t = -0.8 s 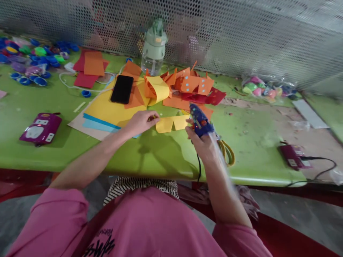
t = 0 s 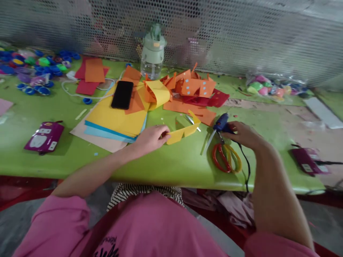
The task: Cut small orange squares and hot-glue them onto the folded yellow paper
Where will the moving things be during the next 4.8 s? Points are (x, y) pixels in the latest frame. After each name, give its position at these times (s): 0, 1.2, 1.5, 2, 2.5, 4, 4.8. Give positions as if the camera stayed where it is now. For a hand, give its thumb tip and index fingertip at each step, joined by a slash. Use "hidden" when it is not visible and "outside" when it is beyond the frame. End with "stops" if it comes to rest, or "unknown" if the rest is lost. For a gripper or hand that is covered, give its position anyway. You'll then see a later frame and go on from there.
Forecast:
folded notched yellow paper: (183, 132) (177, 120) stops
rectangular orange paper sheet: (136, 102) (134, 100) (135, 100) (135, 125) (153, 147) (162, 137) (163, 135)
left hand: (169, 137)/(167, 137) (129, 121)/(129, 114) (127, 119)/(123, 105) (119, 119)/(122, 109) (148, 175)/(151, 173) (158, 162)/(157, 163) (154, 161)/(152, 164)
right hand: (218, 132)/(227, 127) (135, 118)/(133, 111) (139, 107)/(139, 107) (148, 141)/(148, 142) (162, 176)/(159, 173) (170, 162)/(167, 163) (169, 164)/(170, 165)

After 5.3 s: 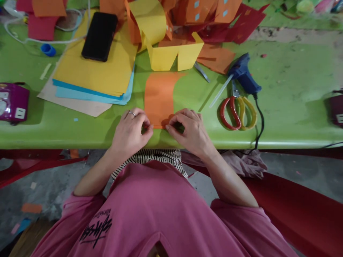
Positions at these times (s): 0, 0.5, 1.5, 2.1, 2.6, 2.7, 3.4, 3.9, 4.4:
rectangular orange paper sheet: (160, 99) (153, 109) (158, 106) (159, 93) (162, 98) (164, 100) (163, 100) (147, 105) (164, 96)
left hand: (148, 124)/(147, 127) (148, 124)/(146, 128) (145, 124)/(145, 126) (146, 124)/(146, 126) (148, 121)/(152, 122) (151, 124)/(158, 123) (162, 145)/(163, 126) (166, 144)/(166, 125) (155, 144)/(152, 121)
right hand: (168, 125)/(170, 127) (167, 124)/(172, 127) (169, 127)/(172, 126) (173, 126)/(173, 128) (172, 126)/(172, 127) (172, 127)/(171, 128) (171, 124)/(172, 128) (171, 136)/(164, 123) (174, 133)/(170, 119)

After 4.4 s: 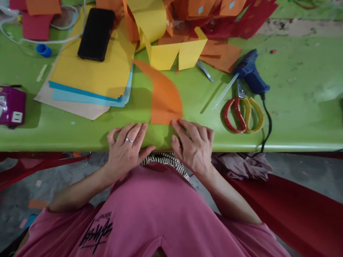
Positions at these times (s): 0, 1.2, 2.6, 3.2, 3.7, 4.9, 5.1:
rectangular orange paper sheet: (164, 96) (164, 91) (134, 100) (114, 75) (114, 70) (109, 92) (111, 98)
red and yellow scissors: (243, 111) (243, 111) (243, 111) (240, 129) (201, 159) (197, 168) (194, 166)
left hand: (154, 147)/(151, 123) (157, 108)/(165, 83) (178, 128)/(173, 128) (168, 88)/(166, 93) (160, 75)/(154, 84) (171, 105)/(164, 108) (166, 102)/(164, 108)
right hand: (175, 136)/(171, 121) (170, 121)/(180, 101) (193, 102)/(198, 123) (241, 139)/(244, 127) (193, 175)/(184, 154) (210, 189)/(177, 158) (210, 196)/(176, 158)

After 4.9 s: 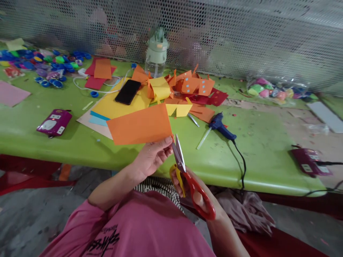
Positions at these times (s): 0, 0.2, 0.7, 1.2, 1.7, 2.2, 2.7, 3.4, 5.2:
rectangular orange paper sheet: (140, 126) (139, 129) (131, 135) (136, 136) (136, 135) (133, 131) (135, 133) (134, 135) (134, 138)
red and yellow scissors: (188, 182) (186, 180) (183, 179) (185, 183) (184, 183) (181, 181) (182, 179) (183, 182) (181, 182)
left hand: (173, 137)/(168, 139) (170, 135)/(167, 139) (166, 135)/(164, 139) (166, 138)/(164, 142) (164, 141)/(162, 142) (162, 133)/(156, 131) (163, 135)/(156, 134) (162, 138)/(156, 136) (166, 139)/(165, 143)
right hand: (195, 192)/(174, 177) (195, 195)/(173, 177) (181, 191)/(171, 177) (178, 188)/(170, 178) (180, 188)/(171, 183) (197, 193)/(166, 179) (177, 170)/(166, 175) (170, 167)/(163, 180) (180, 187)/(165, 183)

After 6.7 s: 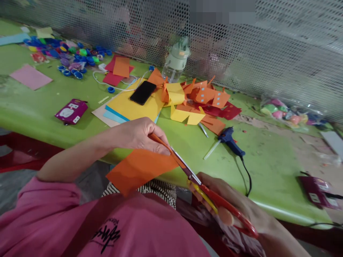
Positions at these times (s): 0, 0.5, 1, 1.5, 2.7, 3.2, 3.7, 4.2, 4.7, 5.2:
rectangular orange paper sheet: (142, 168) (146, 166) (151, 164) (147, 168) (144, 173) (147, 173) (141, 143) (137, 134) (108, 121) (79, 97)
red and yellow scissors: (206, 192) (207, 195) (206, 195) (206, 196) (202, 195) (202, 193) (183, 152) stops
narrow orange paper strip: hidden hidden hidden hidden hidden hidden hidden (165, 121) (183, 118) (180, 127)
left hand: (168, 152)/(166, 150) (167, 157)/(165, 160) (168, 154)/(167, 154) (168, 159)/(166, 158) (168, 166)/(164, 167) (171, 167)/(169, 166) (156, 121)/(154, 124) (164, 118)/(161, 119) (162, 103)/(161, 102) (184, 125)/(180, 127)
right hand: (233, 223)/(201, 200) (221, 216)/(199, 200) unknown

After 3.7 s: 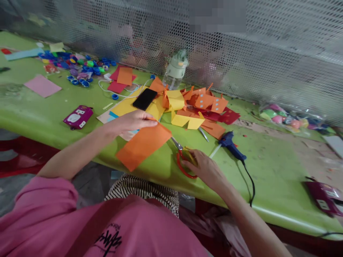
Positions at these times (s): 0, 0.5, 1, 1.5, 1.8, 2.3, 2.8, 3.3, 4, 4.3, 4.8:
rectangular orange paper sheet: (144, 146) (141, 137) (114, 125) (91, 103) stops
narrow orange paper strip: hidden (166, 125) (183, 123) (181, 131) (184, 129) (185, 133) (186, 131) (186, 134) (185, 134) (185, 133) (179, 135)
left hand: (158, 125)/(156, 129) (165, 123)/(163, 124) (163, 109)/(163, 108) (185, 129)/(181, 131) (185, 134)/(182, 136) (186, 138)/(185, 135) (188, 137)/(181, 137) (183, 139)/(181, 139) (185, 137)/(180, 138) (182, 131)/(179, 133) (183, 131)/(178, 136)
right hand: (182, 160)/(186, 155) (164, 128)/(166, 133) (183, 131)/(185, 137) (186, 135)/(184, 140) (185, 138)/(184, 138) (186, 132)/(186, 132) (185, 131)/(184, 134) (188, 131)/(186, 134) (190, 130)/(189, 135) (191, 131)/(190, 136) (182, 143)/(176, 142)

